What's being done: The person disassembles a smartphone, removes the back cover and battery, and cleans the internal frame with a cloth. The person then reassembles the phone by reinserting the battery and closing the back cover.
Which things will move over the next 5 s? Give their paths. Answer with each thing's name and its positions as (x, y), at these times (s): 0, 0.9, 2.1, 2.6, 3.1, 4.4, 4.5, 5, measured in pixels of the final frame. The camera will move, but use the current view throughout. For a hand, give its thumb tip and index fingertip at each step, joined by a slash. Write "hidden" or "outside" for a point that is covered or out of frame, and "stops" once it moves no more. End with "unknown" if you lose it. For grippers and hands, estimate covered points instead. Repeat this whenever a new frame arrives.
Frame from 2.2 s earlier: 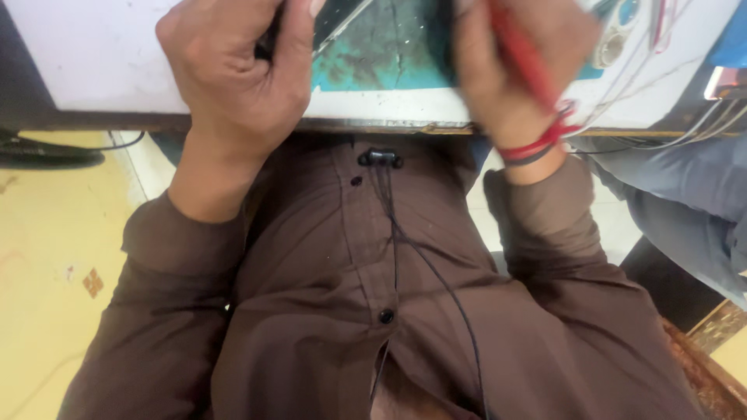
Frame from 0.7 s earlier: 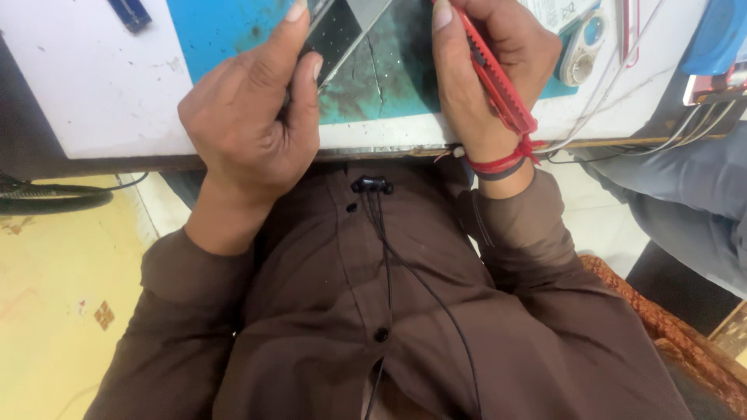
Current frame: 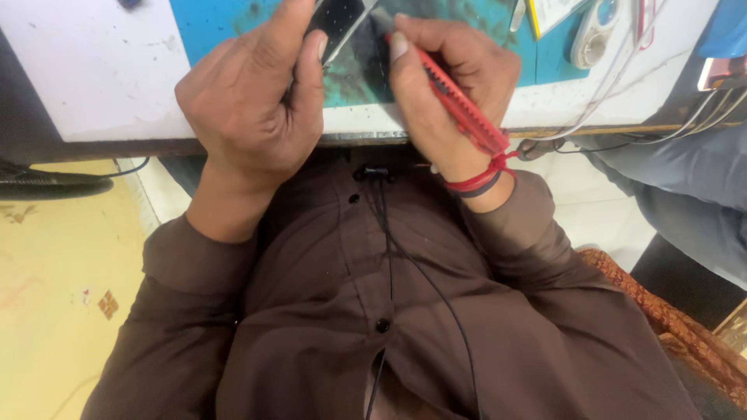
smartphone frame: (341, 16) (333, 30) (337, 35) (337, 41) (354, 38) (254, 66) (243, 73) (245, 66)
red utility knife: (449, 91) (387, 140) (390, 172) (423, 122) (462, 117) (494, 98) (549, 163) (433, 66)
left hand: (304, 47)/outside (296, 36)/outside (303, 34)/outside (313, 28)/outside (334, 47)/outside (322, 124)/(323, 102) (311, 111)/(318, 92) (297, 130)/(317, 91)
right hand: (396, 41)/(399, 24) (358, 96)/(354, 75) (361, 114)/(338, 99) (378, 76)/(367, 57) (413, 77)/(416, 50) (438, 53)/(461, 2) (515, 81)/outside (350, 63)/(350, 52)

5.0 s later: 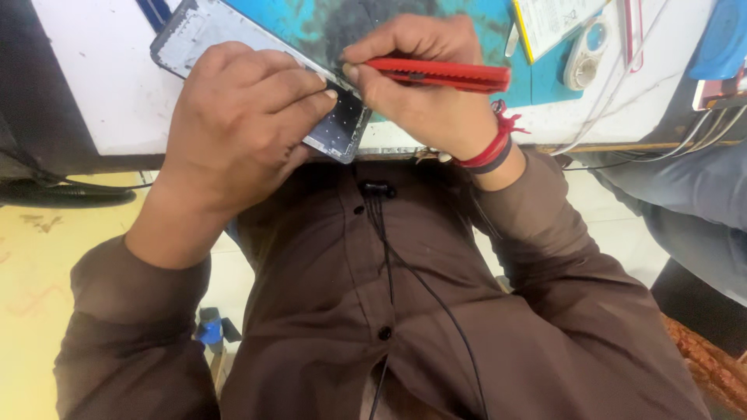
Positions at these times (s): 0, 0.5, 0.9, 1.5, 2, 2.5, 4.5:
smartphone frame: (261, 72) (259, 72) (257, 74) (253, 76) (255, 78) (258, 80) (317, 56)
red utility knife: (434, 73) (434, 77) (435, 90) (432, 99) (442, 110) (458, 118) hidden
left hand: (308, 132)/(327, 95) (309, 128)/(327, 96) (312, 115)/(325, 94) (307, 115)/(321, 92) (308, 110)/(322, 93) (310, 111)/(322, 96) (379, 131)/(367, 105)
right hand: (358, 71)/(358, 61) (361, 74)/(358, 69) (364, 82)/(363, 74) (369, 80)/(365, 75) (376, 87)/(372, 81) (395, 101)/(394, 98) outside

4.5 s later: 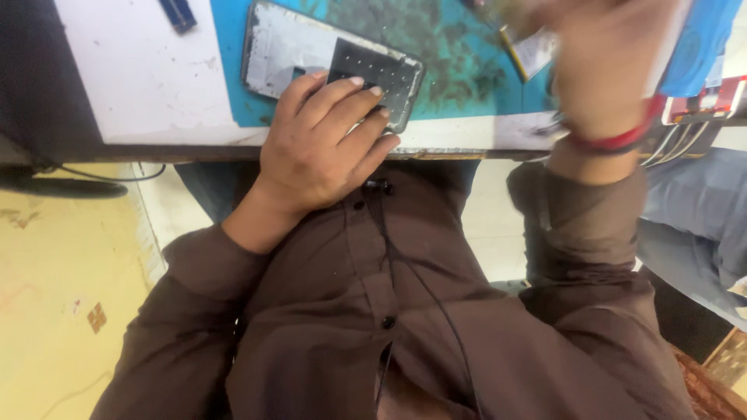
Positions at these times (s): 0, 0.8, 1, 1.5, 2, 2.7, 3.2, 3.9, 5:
smartphone frame: (333, 66) (300, 69) (331, 70) (335, 74) (335, 60) (354, 71) (334, 31) (364, 61) (376, 68)
stained cleaning cloth: (514, 14) (257, 6) (381, 52) (391, 59) (386, 46) (538, 71) (515, 79) (518, 76) (462, 63)
left hand: (388, 139)/(379, 114) (391, 140)/(379, 112) (388, 138)/(372, 118) (385, 141)/(371, 124) (385, 139)/(372, 125) (378, 133)/(394, 45) (331, 67)/outside (353, 166)/(335, 111) (405, 115)/(398, 50)
right hand: (494, 18)/outside (292, 13)/outside (397, 53)/(401, 51) (402, 59)/(405, 58) (399, 55)/(403, 54) (537, 68)/(535, 69) (521, 95)/(528, 87) (520, 84)/(547, 71) (442, 48)/(453, 45)

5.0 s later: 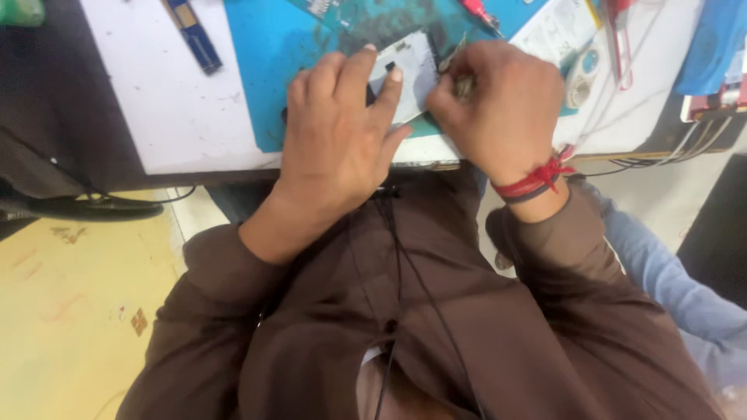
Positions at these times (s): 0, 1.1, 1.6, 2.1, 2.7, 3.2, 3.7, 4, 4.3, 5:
smartphone frame: (376, 84) (381, 86) (379, 86) (378, 88) (360, 88) (358, 84) (359, 80) (336, 120) (362, 88) (355, 69)
stained cleaning cloth: (459, 76) (455, 35) (473, 117) (421, 36) (400, 33) (384, 26) (398, 37) (294, 98) (451, 46) (467, 87)
left hand: (405, 127)/(395, 66) (410, 137)/(405, 78) (408, 131)/(402, 72) (405, 132)/(400, 77) (389, 144)/(393, 101) (385, 144)/(387, 108) (382, 143)/(386, 106) (386, 151)/(390, 112) (385, 140)/(386, 106) (363, 84)/(330, 56)
right hand: (439, 63)/(449, 59) (448, 49)/(455, 44) (463, 108)/(473, 104) (435, 30)/(438, 25) (434, 54)/(428, 42) (413, 27)/(402, 29) (392, 30)/(370, 35) (310, 89)/(292, 80) (470, 18)/(480, 18) (462, 109)/(489, 87)

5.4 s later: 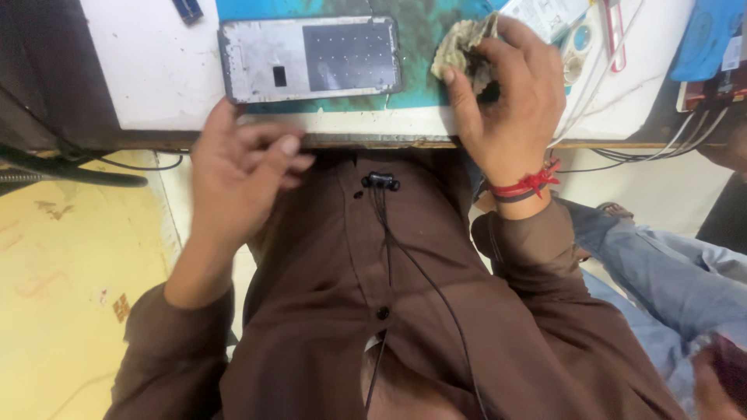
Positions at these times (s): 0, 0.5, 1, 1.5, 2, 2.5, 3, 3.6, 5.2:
smartphone frame: (310, 58) (333, 64) (346, 81) (343, 71) (343, 84) (346, 69) (348, 75) (345, 78) (330, 97)
stained cleaning cloth: (465, 52) (424, 51) (394, 35) (408, 85) (390, 30) (411, 81) (417, 95) outside outside
left hand: (287, 135)/(260, 97) (371, 116)/(360, 20) (383, 125)/(370, 46) (385, 114)/(370, 24) (388, 124)/(375, 39) (389, 113)/(367, 32) (388, 117)/(374, 32) (382, 120)/outside (228, 87)/(334, 27)
right hand: (464, 81)/(487, 64) (438, 63)/(441, 54) (400, 34)/(413, 36) (412, 71)/(425, 72) (404, 26)/(418, 34) (422, 78)/(441, 84) (424, 103)/(432, 103) (482, 68)/(501, 41) unknown

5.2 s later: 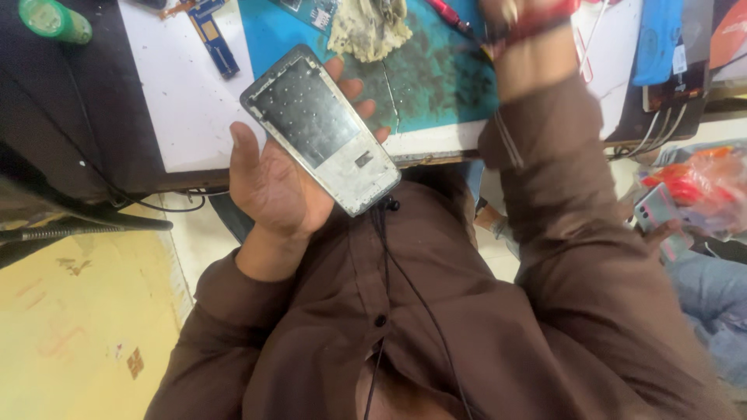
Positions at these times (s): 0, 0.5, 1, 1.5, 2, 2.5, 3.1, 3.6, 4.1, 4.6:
smartphone frame: (321, 131) (306, 127) (259, 99) (264, 103) (298, 113) (281, 109) (277, 109) (285, 110) (277, 114) (316, 115)
replacement phone screen with printed film: hidden (464, 46) (368, 86) (413, 84) (402, 97) (284, 106) (280, 107) (287, 110) (280, 112) (320, 114)
left hand: (230, 131)/(320, 72) (193, 124)/(308, 68) (143, 110)/(255, 70) (174, 136)/(269, 71) (257, 161)/(282, 59) (185, 119)/(277, 61) (232, 79)/(273, 57) (247, 90)/(285, 68) (271, 99)/(296, 72) (274, 117)/(265, 69)

